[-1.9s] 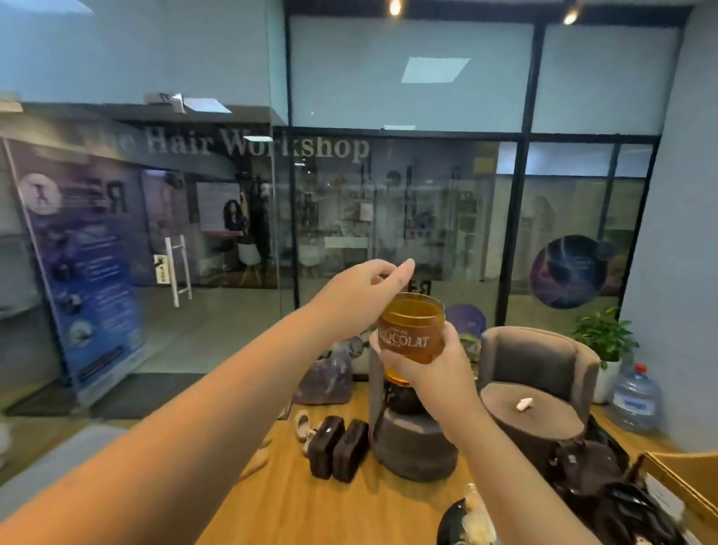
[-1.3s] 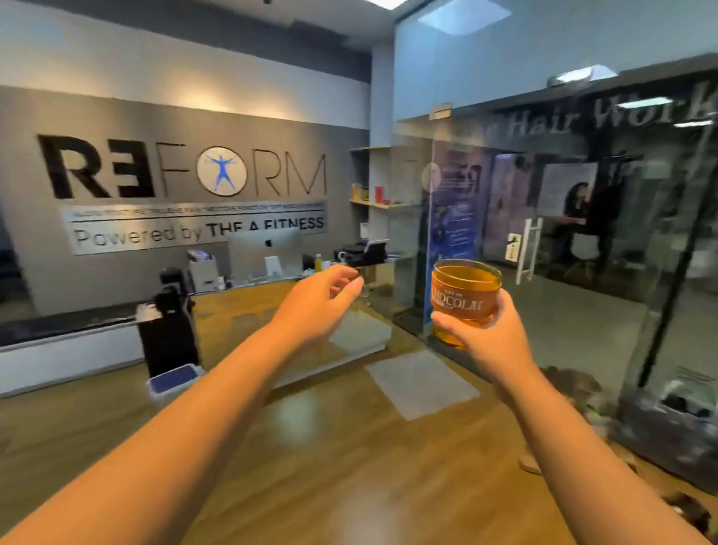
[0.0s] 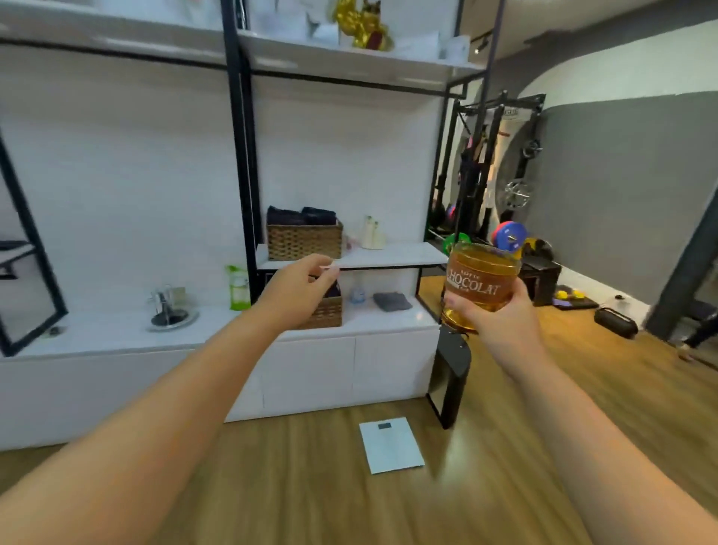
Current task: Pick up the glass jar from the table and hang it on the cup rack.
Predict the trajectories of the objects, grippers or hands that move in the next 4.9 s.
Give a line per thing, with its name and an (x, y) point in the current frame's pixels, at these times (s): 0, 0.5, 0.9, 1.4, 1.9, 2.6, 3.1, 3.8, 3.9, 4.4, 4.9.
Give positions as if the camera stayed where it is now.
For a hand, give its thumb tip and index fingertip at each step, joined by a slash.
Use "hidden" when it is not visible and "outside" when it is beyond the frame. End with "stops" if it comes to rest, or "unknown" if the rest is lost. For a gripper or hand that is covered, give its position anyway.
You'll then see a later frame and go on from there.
amber glass jar with brown label: (479, 285) (342, 232) (320, 203) (277, 205) (228, 194) (170, 190) (137, 189) (133, 190) (132, 194) (146, 239) (162, 277)
left hand: (335, 267)/(335, 262) (268, 232)/(266, 230) (257, 206)/(251, 204) (222, 206)/(215, 205) (184, 193)/(180, 192) (130, 195)/(125, 194) (111, 196)/(113, 195) (107, 189)/(111, 190) (107, 198)/(112, 198) (121, 246)/(125, 244) (142, 280)/(146, 280)
right hand: (446, 297)/(488, 269) (324, 241)/(347, 224) (306, 213)/(318, 198) (265, 216)/(275, 202) (218, 205)/(228, 193) (162, 198)/(170, 190) (127, 199)/(143, 191) (125, 197)/(144, 191) (124, 202)/(143, 196) (137, 247)/(155, 240) (153, 284)/(170, 277)

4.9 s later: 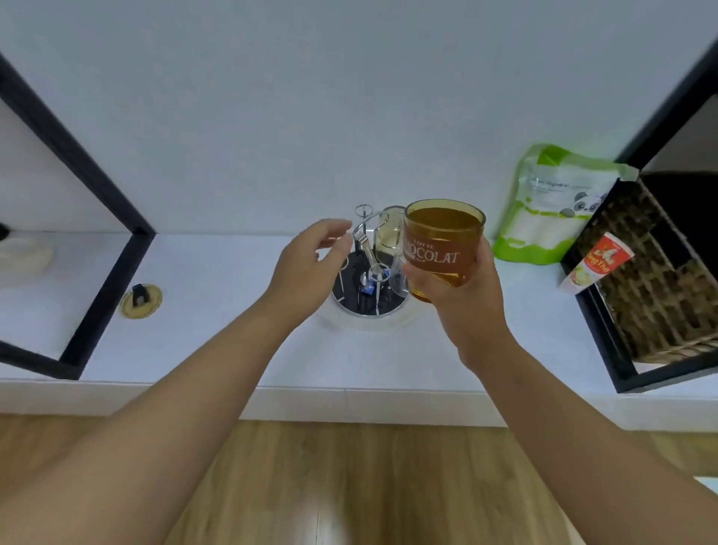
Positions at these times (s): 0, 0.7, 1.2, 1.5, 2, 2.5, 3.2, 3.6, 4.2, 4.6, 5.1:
amber glass jar with brown label: (441, 247) (411, 252) (418, 251) (395, 258) (368, 272) (363, 283) (362, 285) (351, 282) (359, 279) (342, 275) (337, 268)
left hand: (348, 236)/(353, 226) (422, 219)/(400, 190) (334, 248)/(334, 241) (342, 261)/(336, 251) (339, 262)/(335, 250) (335, 260)/(333, 247) (331, 255)/(331, 243) (316, 238)/(314, 217) (372, 278)/(358, 252) (348, 272)/(345, 245) (339, 265)/(341, 239)
right hand: (402, 269)/(445, 229) (413, 263)/(427, 242) (423, 246)/(450, 207) (389, 254)/(405, 207) (360, 272)/(369, 225) (355, 289)/(369, 231) (347, 296)/(375, 231) (383, 279)/(403, 216) (396, 266)/(405, 231) (381, 277)/(405, 246) (368, 281)/(401, 250)

